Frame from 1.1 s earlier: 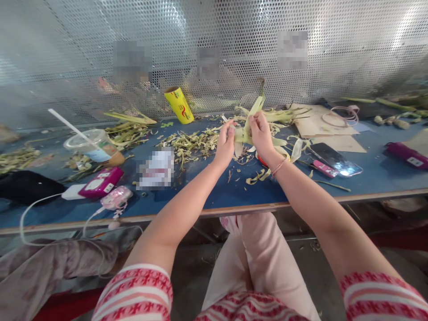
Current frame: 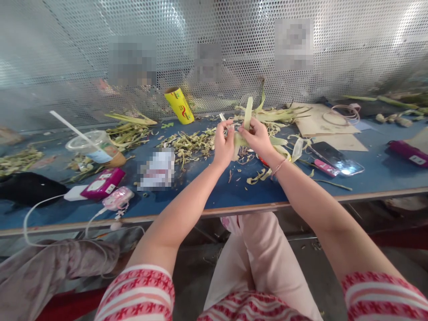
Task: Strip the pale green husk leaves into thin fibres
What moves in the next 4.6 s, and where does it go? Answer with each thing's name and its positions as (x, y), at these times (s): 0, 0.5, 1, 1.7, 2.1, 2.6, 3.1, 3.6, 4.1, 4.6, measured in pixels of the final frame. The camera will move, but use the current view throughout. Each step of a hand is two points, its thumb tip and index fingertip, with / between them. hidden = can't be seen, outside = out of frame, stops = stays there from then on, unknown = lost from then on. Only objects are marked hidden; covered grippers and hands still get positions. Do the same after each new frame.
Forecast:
left hand: (232, 126)/(233, 122) (238, 135)/(240, 132) (237, 132)/(238, 132) (248, 133)/(238, 126) (247, 136)/(238, 124) (248, 146)/(244, 125) (237, 124)/(227, 117) (231, 124)/(239, 132) (230, 123)/(241, 139) (229, 123)/(231, 131)
right hand: (236, 127)/(242, 131) (240, 124)/(245, 127) (240, 124)/(245, 127) (254, 113)/(251, 126) (244, 120)/(248, 129) (256, 114)/(257, 121) (258, 111)/(260, 121) (256, 115)/(255, 122) (248, 116)/(248, 123) (236, 124)/(244, 132)

